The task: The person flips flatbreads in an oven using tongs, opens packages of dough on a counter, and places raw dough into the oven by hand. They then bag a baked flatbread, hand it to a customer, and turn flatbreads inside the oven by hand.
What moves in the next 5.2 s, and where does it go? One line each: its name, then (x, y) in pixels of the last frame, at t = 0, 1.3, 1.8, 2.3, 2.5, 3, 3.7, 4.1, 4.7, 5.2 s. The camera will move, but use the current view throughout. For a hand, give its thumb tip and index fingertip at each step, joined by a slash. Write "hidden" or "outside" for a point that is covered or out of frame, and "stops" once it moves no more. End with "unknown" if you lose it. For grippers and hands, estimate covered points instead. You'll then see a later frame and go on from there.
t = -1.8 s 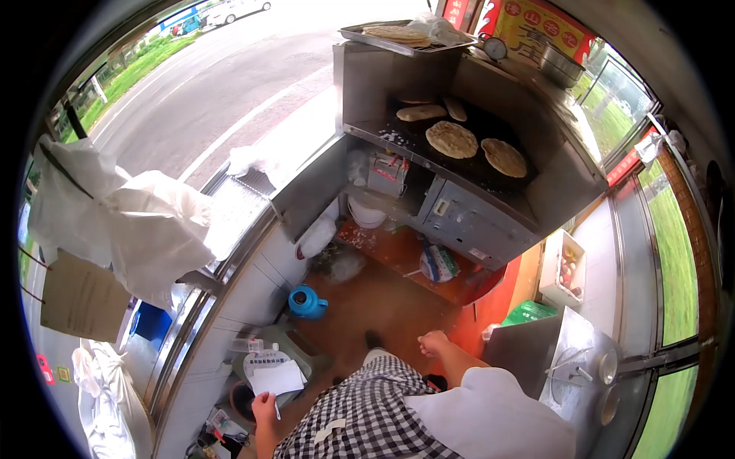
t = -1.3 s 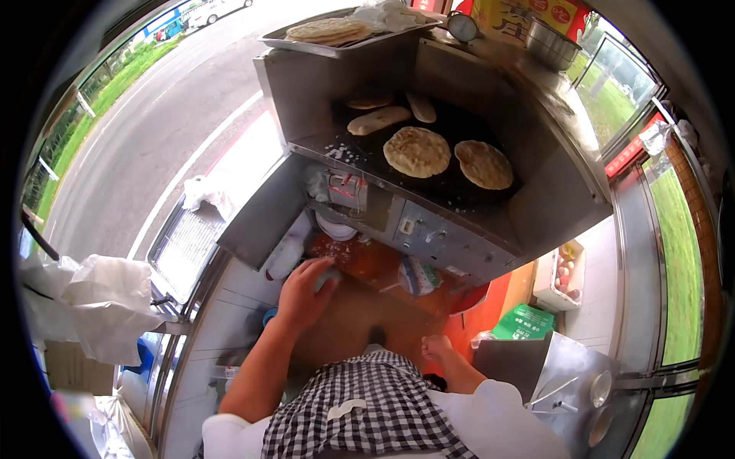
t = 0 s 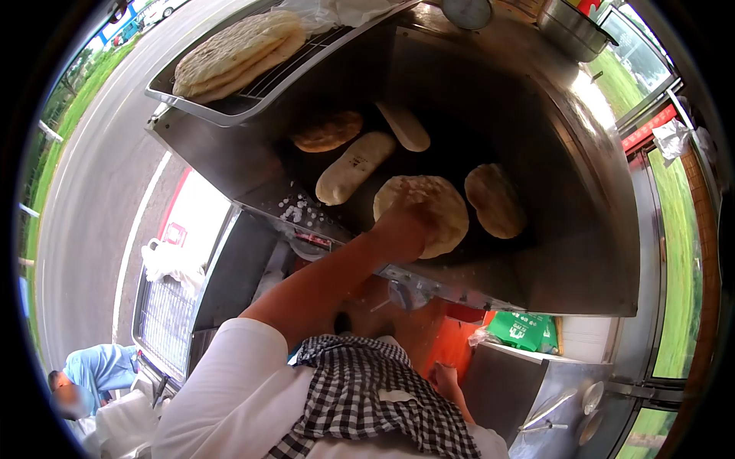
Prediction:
golden-brown round flatbread: (327, 131) (327, 131) (327, 131) (327, 131) (327, 131) (327, 131) (327, 131) (327, 131) (344, 176) (338, 214)
pale round flatbread: (421, 215) (461, 221) (472, 237) stops
left hand: (419, 240)/(432, 233) (448, 247)/(450, 225) (398, 284)/(399, 261) (299, 345)/(288, 333) (282, 372)/(273, 364) (279, 412)/(272, 409) (324, 422)/(317, 422) (327, 420)/(322, 420) (320, 432)/(317, 432) (306, 423)/(303, 423)
right hand: (436, 362)/(432, 370) (463, 348)/(462, 353) (462, 340)/(461, 344) (447, 340)/(446, 344) (437, 346)/(437, 348) (412, 353)/(413, 359) (405, 332)/(408, 336) (378, 349)/(379, 347) (332, 233)/(347, 203) (349, 252)/(355, 246)

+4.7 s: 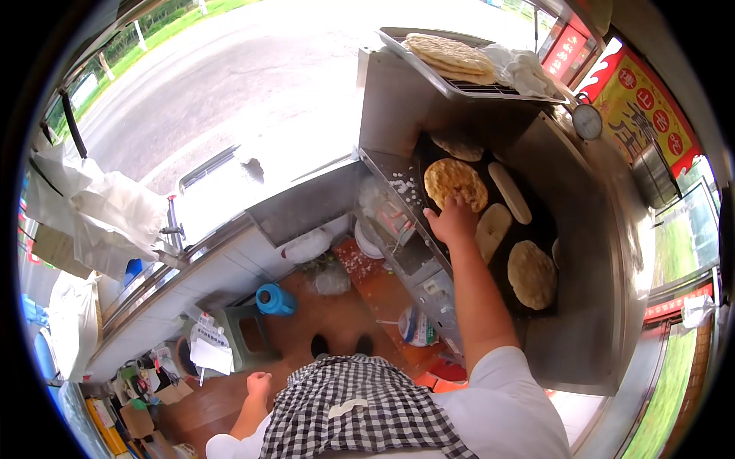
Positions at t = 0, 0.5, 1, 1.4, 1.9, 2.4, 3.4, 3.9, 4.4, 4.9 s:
golden-brown round flatbread: (455, 186) (444, 202) (451, 130) (454, 53) stops
left hand: (270, 375)/(266, 374) (266, 358)/(262, 357) (268, 359)/(266, 359) (270, 368)/(268, 367) (269, 361)/(266, 361) (268, 359)/(266, 362) (273, 338)/(271, 338) (274, 360)/(272, 360) (273, 389)/(272, 391) (246, 388)/(249, 394)
right hand: (430, 210)/(452, 200) (444, 222)/(451, 219) (522, 96)/(516, 95) (514, 53)/(509, 61) (491, 59)/(504, 58) (491, 65)/(508, 59) (457, 259)/(464, 247) (426, 257)/(429, 246) (363, 280)/(363, 269) (298, 322)/(301, 310)

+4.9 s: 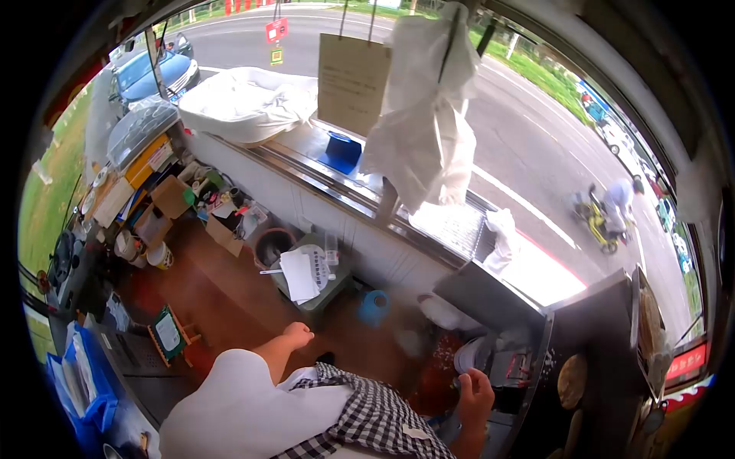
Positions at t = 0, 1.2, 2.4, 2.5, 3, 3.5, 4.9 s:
left hand: (312, 335)/(306, 340) (267, 346)/(264, 354) (224, 322)/(222, 327) (226, 321)/(223, 325) (241, 310)/(235, 316) (244, 315)/(243, 316) (277, 297)/(272, 299)
right hand: (466, 376)/(470, 370) (406, 337)/(410, 330) (326, 311)/(336, 306) (326, 315)/(336, 311) (344, 314)/(353, 311) (369, 319)/(376, 316) (389, 389)/(394, 388)

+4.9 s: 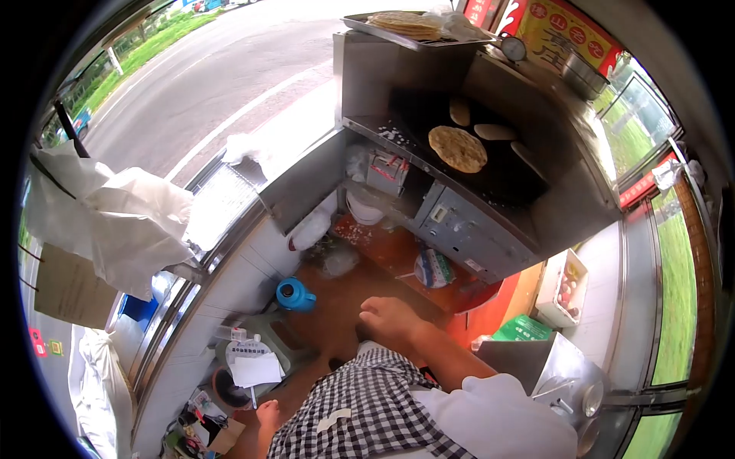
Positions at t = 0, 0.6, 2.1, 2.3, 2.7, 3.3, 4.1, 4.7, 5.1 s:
round flatbread with brown spots: (457, 149) (457, 149) (457, 149) (482, 156) (481, 161) (449, 103) (408, 13) stops
left hand: (275, 399)/(278, 403) (291, 351)/(290, 352) (294, 319)/(292, 320) (293, 330)/(291, 332) (301, 342)/(298, 345) (302, 318)/(299, 319) (290, 323)/(289, 326) (290, 325)/(288, 327) (295, 351)/(294, 353)
right hand: (365, 315)/(367, 308) (422, 272)/(423, 266) (468, 191)/(476, 180) (469, 172)/(480, 161) (479, 176)/(483, 173) (481, 66)/(474, 70) (449, 15)/(448, 18) (431, 17)/(442, 18) (467, 21)/(473, 19)

